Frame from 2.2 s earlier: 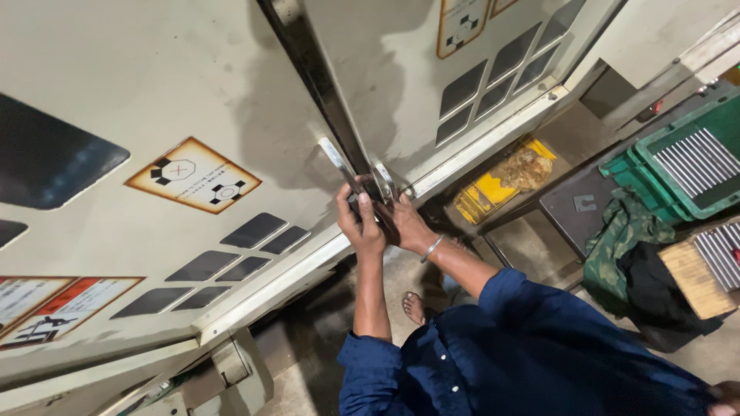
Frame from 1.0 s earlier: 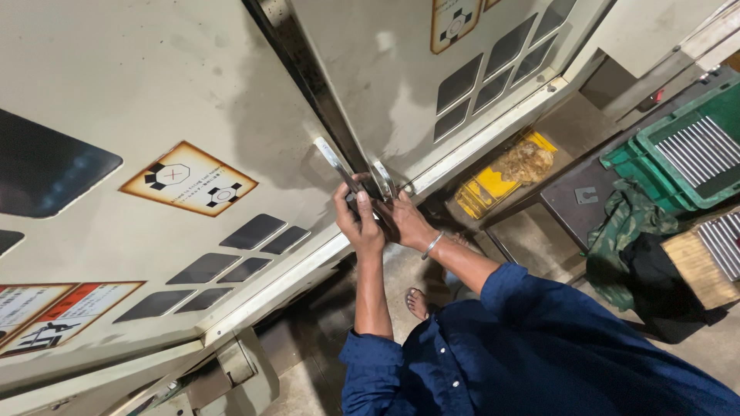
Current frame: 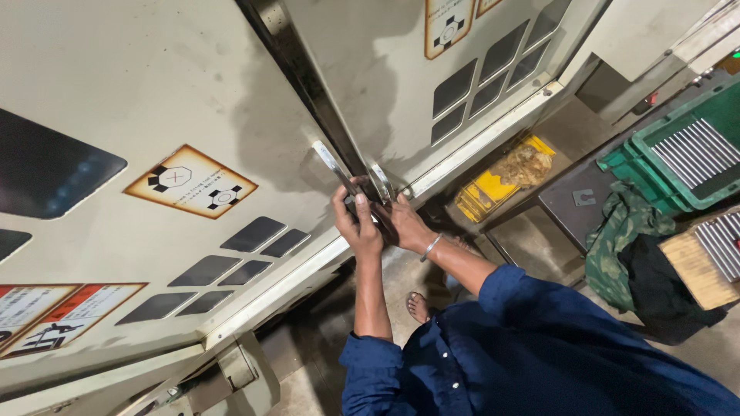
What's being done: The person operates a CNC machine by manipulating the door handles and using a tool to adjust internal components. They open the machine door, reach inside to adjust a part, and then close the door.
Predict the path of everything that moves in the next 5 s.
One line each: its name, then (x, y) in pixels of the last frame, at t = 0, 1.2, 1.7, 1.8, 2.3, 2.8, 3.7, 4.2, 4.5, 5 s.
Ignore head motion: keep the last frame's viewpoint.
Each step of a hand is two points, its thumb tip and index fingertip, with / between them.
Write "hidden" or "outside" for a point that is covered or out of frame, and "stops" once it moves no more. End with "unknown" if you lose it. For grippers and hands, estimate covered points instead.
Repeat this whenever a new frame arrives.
long dark metal rod tool: (375, 211) (367, 228) (352, 226) (346, 222) (344, 230) (343, 224) (339, 229) (344, 231) (348, 235) (357, 235)
left hand: (360, 195)/(355, 183) (358, 208)/(350, 198) (348, 202)/(338, 191) (342, 202)/(335, 192) (332, 204)/(329, 198) (332, 201)/(332, 196) (327, 212)/(328, 207) (334, 212)/(336, 204) stops
right hand: (377, 226)/(366, 205) (380, 237)/(361, 216) (376, 236)/(373, 227) (371, 236)/(368, 225) (376, 237)/(366, 225) (377, 241)/(371, 227) (373, 243)/(359, 234) (371, 249)/(355, 231) (376, 249)/(362, 233) (380, 245)/(366, 235)

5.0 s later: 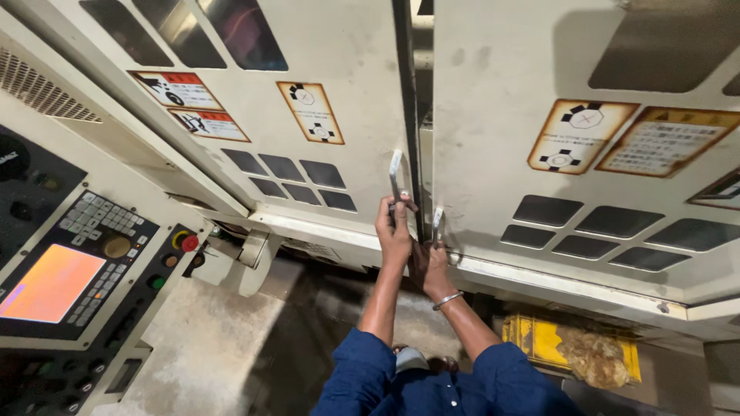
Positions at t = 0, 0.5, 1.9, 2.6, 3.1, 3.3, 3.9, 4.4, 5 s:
long dark metal rod tool: (400, 228) (403, 226) (406, 231) (405, 237) (396, 215) (397, 223) (401, 224) (405, 202) (403, 233)
left hand: (401, 202)/(407, 200) (403, 200)/(408, 198) (397, 203)/(408, 198) (400, 201)/(410, 197) (402, 181)/(411, 174) (398, 189)/(411, 183) (398, 188)/(414, 184) (411, 174)/(425, 184) (408, 203)/(418, 200)

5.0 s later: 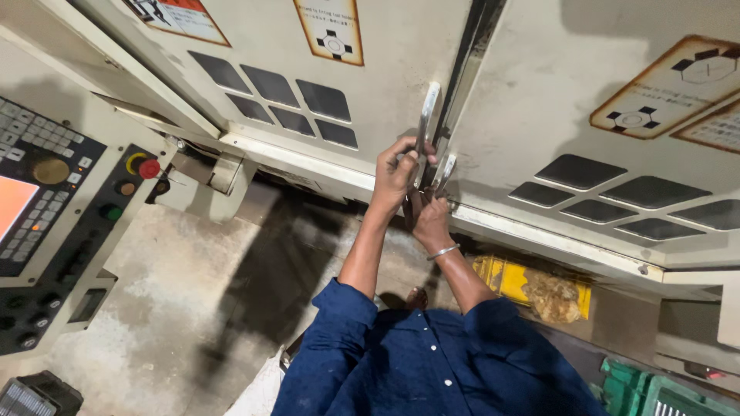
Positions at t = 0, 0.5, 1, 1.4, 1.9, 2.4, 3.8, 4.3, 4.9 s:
long dark metal rod tool: (406, 185) (403, 183) (401, 179) (394, 175) (404, 180) (403, 196) (399, 196) (405, 195) (411, 183)
left hand: (416, 150)/(427, 147) (402, 149)/(415, 139) (396, 140)/(409, 130) (409, 144)/(417, 142) (416, 149)/(425, 146) (418, 155)/(431, 153) (419, 151)/(427, 145) (421, 142)/(429, 135) (421, 135)/(428, 132)
right hand: (408, 202)/(409, 188) (405, 203)/(403, 190) (402, 198)/(401, 173) (396, 200)/(400, 186) (404, 201)/(406, 186) (417, 205)/(420, 182) (402, 195)/(414, 169) (412, 190)/(417, 176) (411, 196)/(417, 177)

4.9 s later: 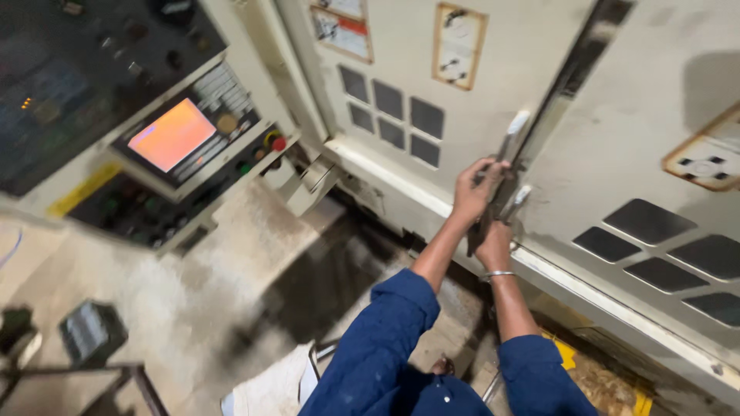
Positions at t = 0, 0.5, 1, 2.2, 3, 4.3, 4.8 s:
cream sliding machine door with long handle: (422, 40) (422, 40) (422, 40) (378, 67) (328, 62) (348, 95) (323, 40)
cream sliding machine door with short handle: (676, 156) (676, 156) (676, 156) (682, 184) (690, 205) outside hidden
long dark metal rod tool: (478, 208) (480, 195) (480, 188) (403, 143) (337, 124) (343, 123) (348, 126)
short steel pin: hidden hidden (477, 230) (499, 222) (528, 230) (734, 357) (468, 183)
left hand: (500, 167)/(505, 168) (496, 164)/(498, 170) (499, 163)/(500, 172) (407, 114)/(416, 118) (332, 91)/(339, 96) (325, 93)/(335, 96) (336, 94)/(341, 93)
right hand: (471, 227)/(481, 211) (474, 227)/(480, 207) (473, 227)/(483, 205) (489, 224)/(504, 205) (514, 230)/(535, 216) (737, 348)/outside (475, 170)/(470, 172)

